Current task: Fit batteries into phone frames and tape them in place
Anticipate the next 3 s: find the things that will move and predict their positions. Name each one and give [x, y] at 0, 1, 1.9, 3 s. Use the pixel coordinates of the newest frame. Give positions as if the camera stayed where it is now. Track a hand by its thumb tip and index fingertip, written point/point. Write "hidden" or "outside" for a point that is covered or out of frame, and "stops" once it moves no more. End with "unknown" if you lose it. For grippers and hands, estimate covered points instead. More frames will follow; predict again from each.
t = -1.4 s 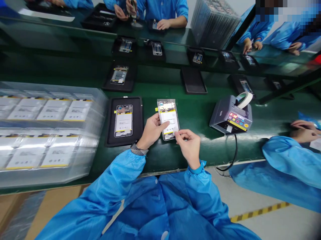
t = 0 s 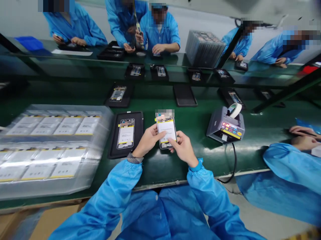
phone frame with white battery fitted: [166, 130] [176, 94] stops
left hand: [167, 132]/[166, 126] [182, 91]/[179, 93] [147, 96]/[141, 95] [69, 132]/[64, 132]
right hand: [167, 138]/[171, 138] [170, 124]/[168, 127] [170, 123]/[170, 128] [160, 126]/[166, 131]

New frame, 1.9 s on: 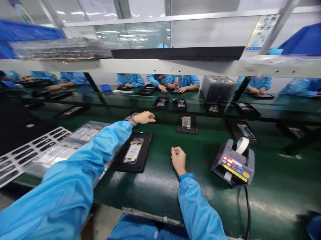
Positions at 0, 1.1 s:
left hand: [156, 122]/[153, 120] [99, 142]/[96, 141]
right hand: [172, 147]/[172, 153] [163, 149]/[168, 155]

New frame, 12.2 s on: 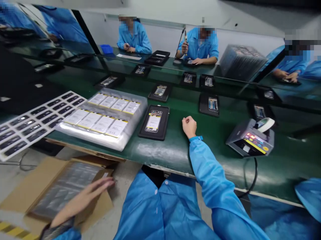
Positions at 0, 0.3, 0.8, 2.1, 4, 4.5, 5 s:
phone frame with blue strips: [213, 104] [213, 104] [213, 104] [208, 102] [201, 97] [180, 118] [183, 119]
white battery with yellow edges: [117, 128] [117, 128] [117, 128] [117, 126] [173, 110] [178, 118] [182, 122]
left hand: [111, 183]/[116, 178] [165, 136]/[164, 136] [149, 96]/[146, 97] [115, 122]/[109, 128] [173, 109]/[173, 112] [177, 118]/[175, 117] [179, 122]/[178, 118]
right hand: [185, 119]/[185, 122] [198, 119]/[197, 119] [207, 111]/[210, 109] [203, 107]/[212, 106] [203, 89]/[204, 91] [185, 116]/[188, 113] [187, 119]/[190, 116]

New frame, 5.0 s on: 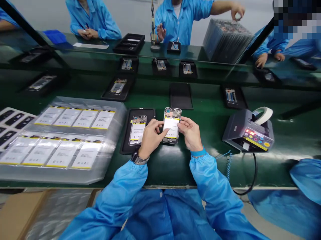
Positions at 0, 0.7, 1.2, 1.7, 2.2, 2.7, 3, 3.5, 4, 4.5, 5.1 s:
phone frame with blue strips: [172, 125] [169, 126] [171, 130] [168, 134] [169, 136] [173, 134] [173, 135] [175, 133] stops
white battery with yellow edges: [171, 127] [169, 128] [170, 134] [168, 137] [169, 139] [173, 136] [173, 136] [175, 135] stops
small piece of white tape: hidden hidden hidden [246, 145] [246, 145] [246, 145] [248, 147] [233, 148] [181, 144] stops
left hand: [168, 129]/[166, 124] [170, 127]/[165, 123] [172, 128]/[170, 126] [172, 126]/[169, 125] [172, 127]/[169, 126] [174, 130]/[171, 127] stops
right hand: [177, 124]/[180, 119] [171, 132]/[174, 126] [172, 128]/[176, 126] [171, 127]/[172, 127] [170, 126]/[171, 127] [258, 150]/[257, 158] [248, 143]/[247, 151] [233, 147]/[233, 151] [181, 145]/[182, 147] stops

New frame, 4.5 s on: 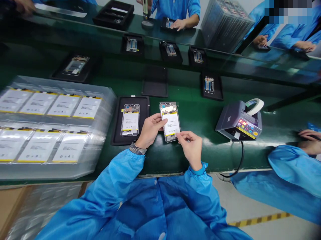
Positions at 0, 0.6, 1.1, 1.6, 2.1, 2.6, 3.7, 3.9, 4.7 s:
small piece of white tape: [178, 133] [176, 133] [177, 133] [185, 131] [176, 132] [175, 131] [176, 133] hidden hidden
right hand: [176, 133]/[178, 136] [177, 133]/[178, 136] [176, 133]/[179, 137] [186, 130]/[186, 133] [177, 131]/[178, 134] [177, 132]/[178, 135] [175, 134]/[183, 131] [179, 130]/[181, 129] [180, 123]/[176, 127]

